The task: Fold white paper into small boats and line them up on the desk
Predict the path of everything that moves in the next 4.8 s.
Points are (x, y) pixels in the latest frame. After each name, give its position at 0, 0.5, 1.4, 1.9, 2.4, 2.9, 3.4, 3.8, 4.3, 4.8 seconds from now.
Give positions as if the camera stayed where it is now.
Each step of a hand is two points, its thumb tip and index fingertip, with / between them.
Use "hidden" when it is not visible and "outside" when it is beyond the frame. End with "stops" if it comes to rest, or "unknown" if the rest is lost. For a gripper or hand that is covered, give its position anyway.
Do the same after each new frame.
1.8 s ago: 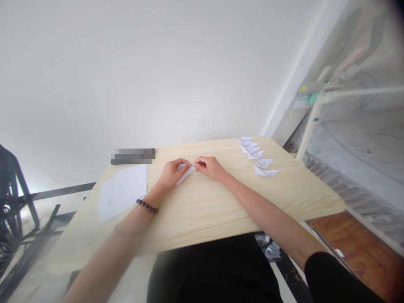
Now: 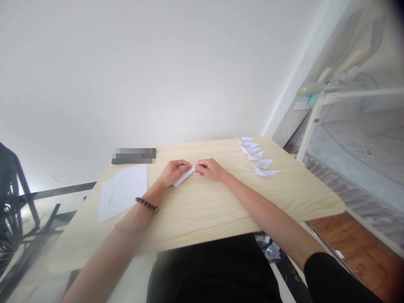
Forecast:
partly folded white paper: (184, 175) (184, 175) (184, 176) (185, 176) (185, 175) (185, 175) (184, 176) (184, 176) (186, 170) (190, 165)

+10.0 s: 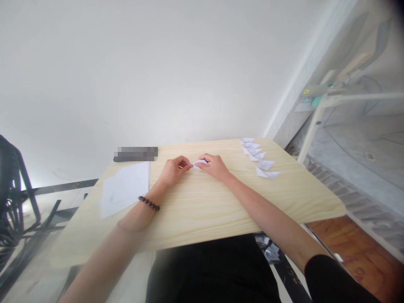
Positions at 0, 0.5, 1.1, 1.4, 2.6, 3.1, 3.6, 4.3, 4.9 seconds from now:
right hand: (198, 165)/(198, 164) (198, 163)/(199, 163) (197, 164)/(197, 164) (198, 163)/(198, 163) (197, 165)/(196, 164) (197, 165)/(196, 162) (202, 157)/(198, 161) stops

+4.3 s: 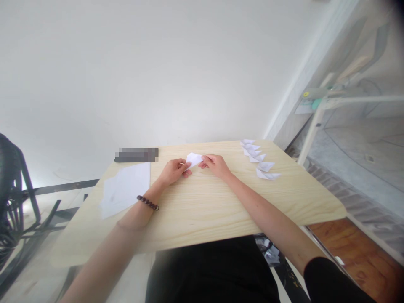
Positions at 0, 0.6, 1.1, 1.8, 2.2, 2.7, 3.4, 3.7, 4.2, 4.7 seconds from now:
partly folded white paper: (194, 160) (194, 160) (194, 162) (193, 165) (192, 168) (194, 163) (194, 160) (195, 160) (191, 169) (190, 174)
left hand: (191, 165)/(191, 168) (191, 166)/(192, 169) (192, 167)/(194, 174) (192, 166)/(191, 178) (194, 170)/(192, 180) (192, 164)/(194, 176) (192, 164)/(195, 170) (193, 166)/(195, 170) (193, 167)/(193, 176) (193, 167)/(193, 170)
right hand: (204, 157)/(200, 163) (204, 157)/(202, 165) (203, 158)/(203, 167) (202, 161)/(202, 168) (200, 164)/(201, 171) (202, 160)/(203, 168) (204, 157)/(201, 163) (204, 157)/(203, 164) (200, 165)/(202, 172) (199, 167)/(203, 175)

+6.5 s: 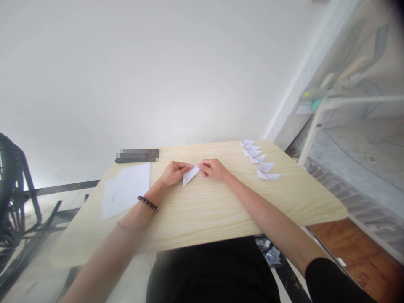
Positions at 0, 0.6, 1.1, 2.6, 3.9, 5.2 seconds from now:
partly folded white paper: (191, 173) (191, 169) (193, 164) (196, 160) (193, 167) (195, 167)
left hand: (192, 167)/(193, 174) (191, 163)/(194, 171) (193, 169)/(195, 170) (194, 168)/(193, 175) (189, 162)/(189, 165) (191, 163)/(190, 165)
right hand: (200, 166)/(204, 175) (201, 163)/(203, 171) (203, 160)/(205, 168) (206, 157)/(205, 165) (202, 169)/(199, 168) (202, 171)/(199, 171)

